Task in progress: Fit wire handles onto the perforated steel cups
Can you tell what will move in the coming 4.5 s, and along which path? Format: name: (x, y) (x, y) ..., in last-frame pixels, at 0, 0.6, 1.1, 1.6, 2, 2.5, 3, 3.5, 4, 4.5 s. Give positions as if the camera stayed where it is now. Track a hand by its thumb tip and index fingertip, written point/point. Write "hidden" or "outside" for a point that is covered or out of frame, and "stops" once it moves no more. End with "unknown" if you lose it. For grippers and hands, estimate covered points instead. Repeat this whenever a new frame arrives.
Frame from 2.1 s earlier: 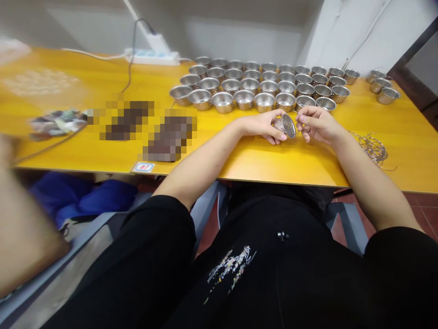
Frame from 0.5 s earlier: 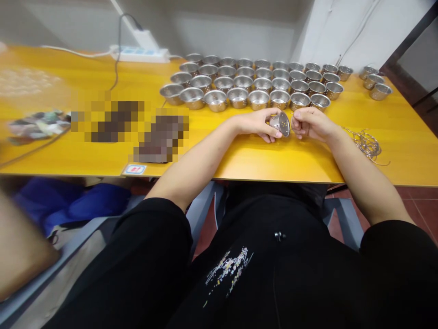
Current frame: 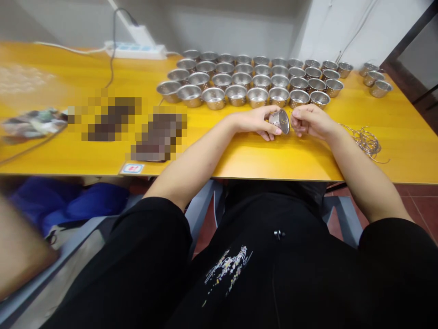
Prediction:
left hand: (284, 137)/(282, 120) (283, 135)/(284, 120) (286, 125)/(285, 120) (289, 121)/(282, 121) (288, 124)/(283, 123) stops
right hand: (290, 113)/(296, 124) (290, 109)/(298, 121) (288, 107)/(300, 117) (284, 118)/(296, 130) (279, 122)/(300, 128) (279, 123)/(300, 126) (278, 123)/(300, 126) (278, 123)/(299, 120) (278, 121)/(298, 125) (283, 118)/(292, 128)

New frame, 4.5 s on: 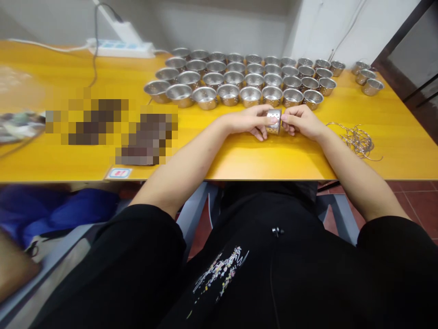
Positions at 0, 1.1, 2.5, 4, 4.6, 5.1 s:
left hand: (283, 127)/(276, 117) (282, 138)/(283, 117) stops

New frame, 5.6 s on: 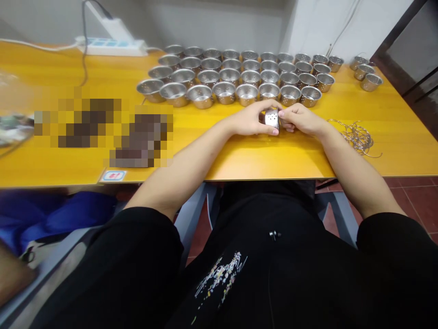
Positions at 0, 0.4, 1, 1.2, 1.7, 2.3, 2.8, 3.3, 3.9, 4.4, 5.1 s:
thin curved wire handle: (279, 118) (280, 117) (279, 114) (277, 111) (273, 111) (277, 113) (275, 113) (276, 114) (276, 116) (274, 114) (279, 115)
left hand: (281, 139)/(282, 115) (280, 138)/(283, 114) (279, 135)/(281, 111) (278, 134)/(280, 110) (280, 135)/(280, 110) (280, 136)/(283, 109) (283, 137)/(284, 116) (283, 135)/(282, 115) (282, 138)/(285, 116) (278, 137)/(284, 112) (278, 138)/(289, 109)
right hand: (276, 113)/(292, 125) (276, 113)/(290, 125) (276, 112)/(282, 117) (276, 112)/(282, 112) (271, 114)/(282, 113) (268, 126)/(280, 126) (270, 122)/(277, 122) (270, 123)/(278, 118) (270, 125)/(279, 126) (270, 126)/(273, 125) (271, 115)/(291, 121)

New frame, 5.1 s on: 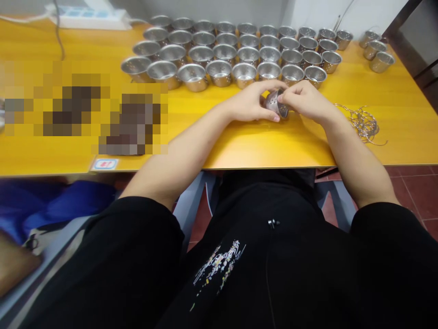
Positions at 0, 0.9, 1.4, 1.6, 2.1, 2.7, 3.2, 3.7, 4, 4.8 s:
perforated steel cup: (275, 103) (273, 99) (272, 96) (274, 96) (270, 79) (271, 75) (277, 85) (271, 87) (272, 82) (270, 103)
thin curved wire handle: (279, 99) (292, 89) (288, 85) (288, 88) (284, 96) (277, 98) (279, 98) (277, 100) (274, 101) (271, 93)
left hand: (278, 125)/(290, 93) (274, 123)/(283, 84) (274, 122)/(285, 83) (277, 116)/(282, 87) (262, 56)/(284, 85) (268, 58)/(280, 74) (281, 82)/(272, 85) (276, 71)/(268, 95) (271, 68)/(270, 86) (283, 100)/(273, 102)
right hand: (270, 99)/(292, 106) (304, 51)/(301, 80) (281, 74)/(290, 86) (279, 78)/(288, 84) (277, 79)/(286, 84) (268, 93)/(279, 97) (267, 99)/(277, 101) (268, 100)/(282, 94) (266, 102)/(285, 88) (270, 121)/(272, 95)

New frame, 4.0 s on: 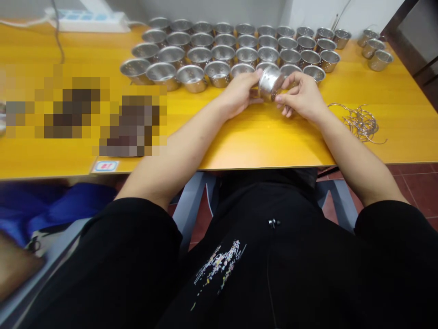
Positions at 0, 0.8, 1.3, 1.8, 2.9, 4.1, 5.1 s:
perforated steel cup: (270, 82) (269, 103) (278, 102) (277, 100) (270, 113) (269, 108) hidden
thin curved wire handle: (272, 101) (269, 93) (267, 88) (264, 83) (272, 90) (280, 92) (278, 95)
left hand: (269, 68)/(268, 86) (282, 99)/(271, 102) (282, 83)/(272, 91) (269, 67)/(262, 75) (277, 73)/(272, 72) (268, 126)/(279, 99) unknown
right hand: (265, 102)/(283, 88) (268, 121)/(271, 95) (275, 92)/(280, 95) (279, 111)/(282, 100) (268, 97)/(279, 100) (274, 88)/(287, 89) (266, 95)/(284, 95)

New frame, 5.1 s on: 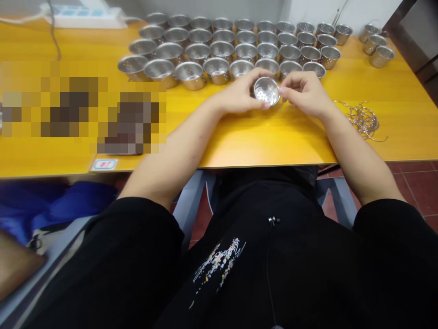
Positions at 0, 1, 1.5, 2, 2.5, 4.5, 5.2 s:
thin curved wire handle: (279, 92) (278, 85) (278, 87) (278, 88) (279, 83) (282, 92) (276, 95)
right hand: (266, 92)/(284, 92) (275, 85)/(288, 92) (277, 82)/(287, 92) (281, 87)/(289, 93) (278, 82)/(290, 87) (274, 84)/(281, 89) (272, 93)/(281, 94)

